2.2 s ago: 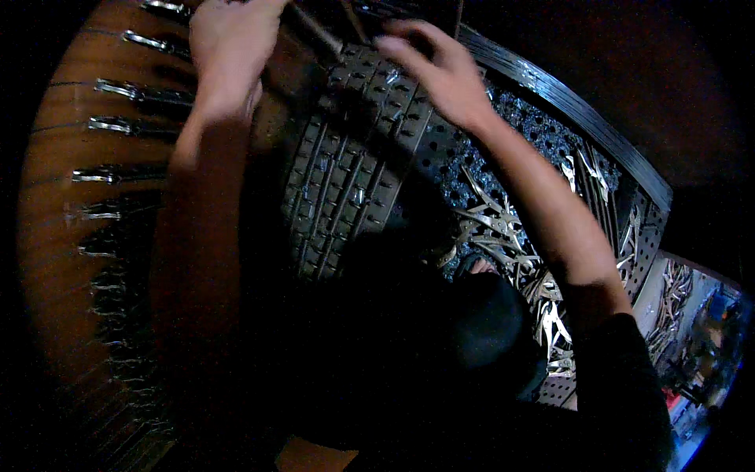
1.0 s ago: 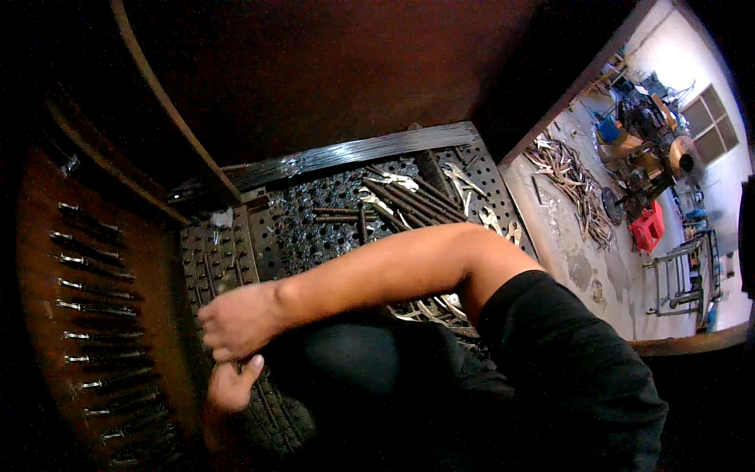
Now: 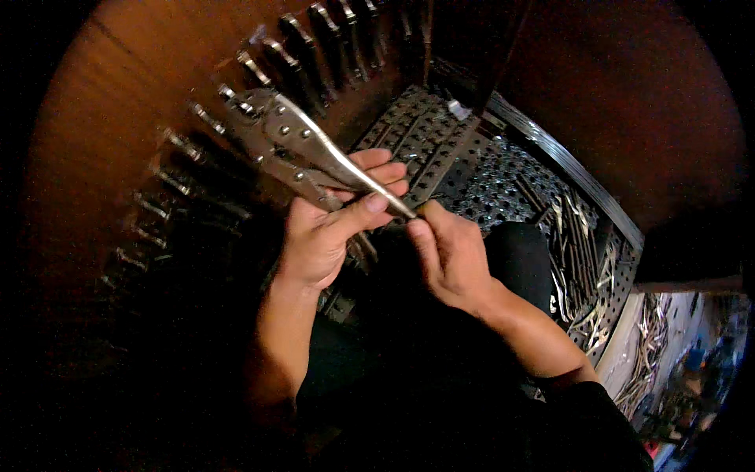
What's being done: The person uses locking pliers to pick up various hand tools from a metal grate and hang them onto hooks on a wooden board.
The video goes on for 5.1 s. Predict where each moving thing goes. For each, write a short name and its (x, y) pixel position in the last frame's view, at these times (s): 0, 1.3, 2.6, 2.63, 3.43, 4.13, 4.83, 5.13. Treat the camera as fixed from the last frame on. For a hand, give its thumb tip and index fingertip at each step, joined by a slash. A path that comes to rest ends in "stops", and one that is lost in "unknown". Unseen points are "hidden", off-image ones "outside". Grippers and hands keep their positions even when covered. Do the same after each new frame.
silver locking pliers with ring: (309, 153) (333, 150) (313, 128) (311, 129) (325, 137) (304, 136) (340, 263) (321, 251)
left hand: (382, 195)/(377, 155) (385, 181)/(386, 174) (365, 164)/(375, 148) (369, 164)/(376, 148) (362, 158)/(391, 168) (340, 177)/(377, 178) (311, 259)/(309, 238) (323, 245)/(310, 226)
right hand: (406, 227)/(422, 233) (416, 234)/(429, 229) (431, 219)/(427, 212) (434, 211)/(431, 200) (415, 217)/(403, 220) (385, 247)/(402, 234) (389, 295)/(411, 292) (390, 324)/(388, 294)

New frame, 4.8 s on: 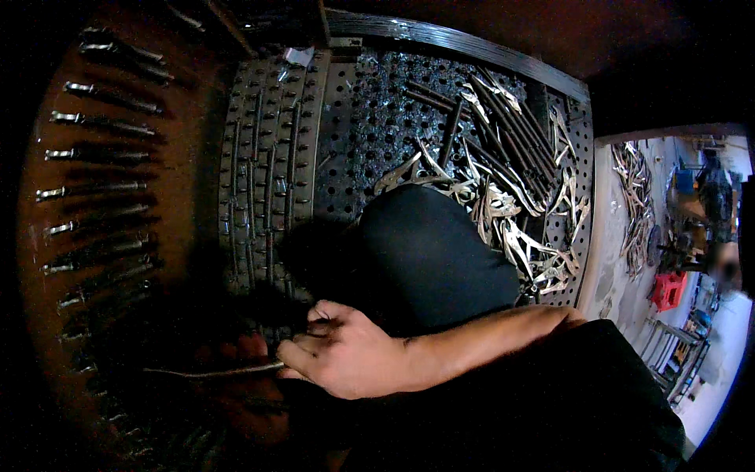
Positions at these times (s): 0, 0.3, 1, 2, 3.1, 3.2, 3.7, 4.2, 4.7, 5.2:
silver locking pliers with ring: (230, 373) (211, 373) (240, 364) (187, 344) (286, 404) (283, 404) (190, 314) (232, 314) (242, 288) (262, 254)
silver locking pliers with spring: hidden hidden hidden hidden (541, 251) (541, 251) (517, 249) (499, 240) (573, 222) (455, 123)
left hand: (208, 389)/(202, 349) (205, 376)/(194, 341) (210, 357)/(198, 323) (192, 361)/(223, 349) (264, 398)/(271, 383) (262, 393)/(269, 378) (219, 362)/(226, 341) (251, 368)/(254, 341) (274, 322)/(271, 282) (284, 286)/(290, 248)
right hand: (289, 372)/(307, 357) (315, 381)/(297, 354) (312, 376)/(287, 347) (303, 351)/(315, 343) (338, 411)/(334, 398) (335, 416)/(327, 399) (525, 250)/(517, 243) (520, 234)/(511, 236) (594, 211)/(590, 207) (482, 146)/(467, 122)

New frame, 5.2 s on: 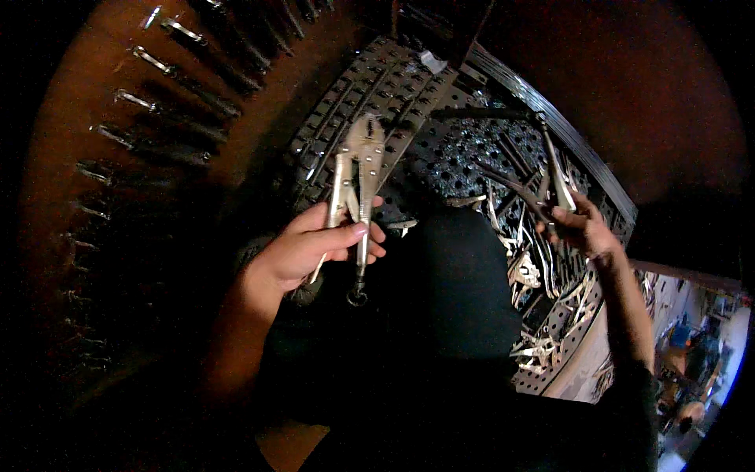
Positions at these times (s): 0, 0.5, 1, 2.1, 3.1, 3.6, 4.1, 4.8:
silver locking pliers with ring: (356, 191) (381, 181) (385, 171) (366, 177) (404, 68) (442, 6) (444, 21) (442, 54)
silver locking pliers with spring: (547, 186) (481, 159) (472, 147) (441, 177) hidden hidden hidden hidden
left hand: (364, 227)/(378, 202) (384, 207)/(388, 199) (386, 192)/(393, 185) (366, 212)/(378, 197) (442, 76)/(434, 65) (482, 22)/(423, 11) outside outside
right hand: (555, 214)/(550, 191) (471, 184)/(471, 170) (457, 178)/(458, 159) (466, 187)/(446, 168) (442, 154)/(452, 98) (439, 79)/(439, 38) (448, 75)/(443, 38) (452, 106)/(444, 77)

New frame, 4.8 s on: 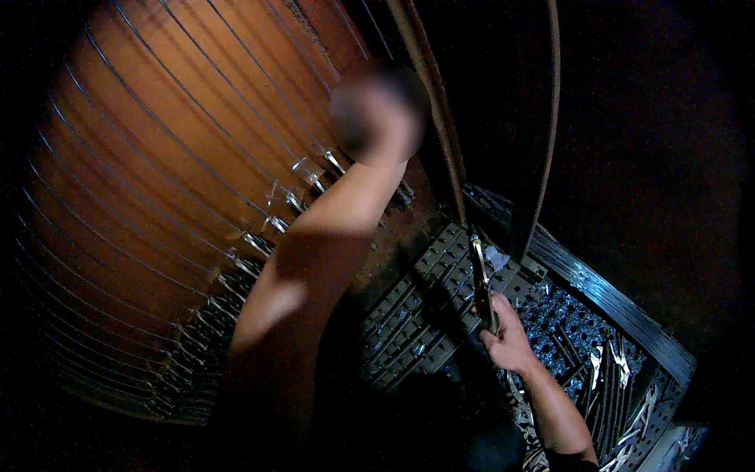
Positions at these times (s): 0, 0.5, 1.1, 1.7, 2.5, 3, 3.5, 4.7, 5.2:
silver locking pliers with ring: (481, 281) (482, 282) (471, 280) (440, 186) (429, 159) hidden hidden hidden hidden
thin metal wire with tape tab: (375, 26) (370, 35) (364, 46) (366, 45) (378, 50) (372, 41) (365, 25) hidden hidden
left hand: (388, 107)/(375, 89) (389, 101)/(377, 83) (393, 91)/(385, 88) (380, 87)/(385, 86) (391, 93)/(396, 92) (394, 95)/(399, 96) (451, 179)/(430, 158) (443, 161)/(383, 137) (434, 176)/(394, 155)
right hand: (483, 334)/(479, 307) (483, 337)/(477, 310) (482, 325)/(481, 297) (438, 235)/(442, 205) (422, 206)/(421, 186) (421, 203)/(426, 186) (422, 205)/(427, 185) (516, 393)/(526, 384) (520, 422)/(522, 404)

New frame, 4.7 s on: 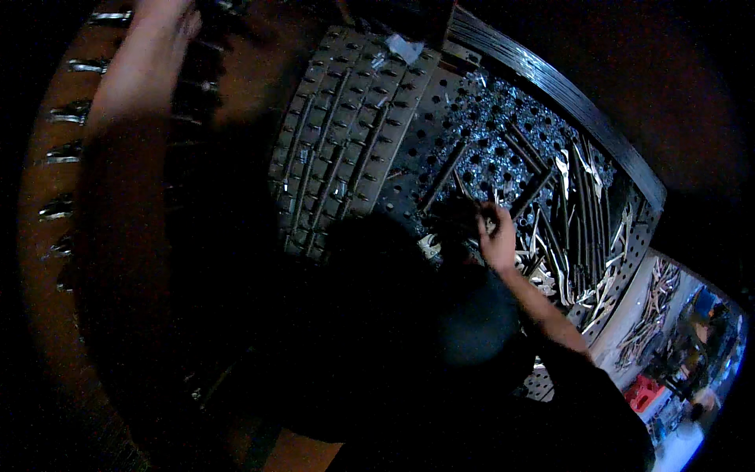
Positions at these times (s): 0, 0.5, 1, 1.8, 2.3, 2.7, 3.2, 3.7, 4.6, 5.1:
silver locking pliers with spring: (481, 212) (487, 220) (500, 196) outside (236, 401) (190, 355) (205, 386) (169, 430) (165, 414) (156, 455)
right hand: (483, 214)/(491, 201) (494, 247)/(490, 224) (505, 204)/(509, 194) unknown

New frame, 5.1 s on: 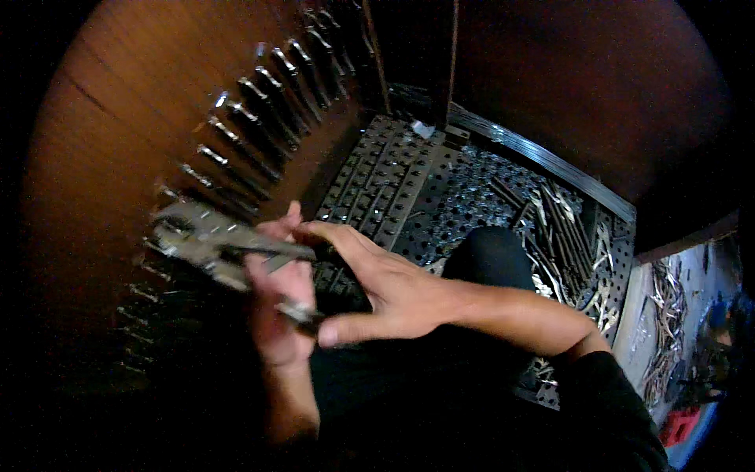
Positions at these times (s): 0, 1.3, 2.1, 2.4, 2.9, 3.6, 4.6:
silver locking pliers with spring: (230, 245) (448, 94) (447, 100) (442, 103) (417, 77) (384, 33) (379, 33)
left hand: (260, 260)/(284, 214) (374, 6)/(352, 9) (360, 3)/(339, 3) outside outside outside outside
right hand: (329, 326)/(316, 229) (453, 129)/(446, 99) (447, 130)/(444, 106) (444, 133)/(441, 109) (417, 100)/(414, 86) (389, 48)/(387, 46) (383, 47)/(382, 45)

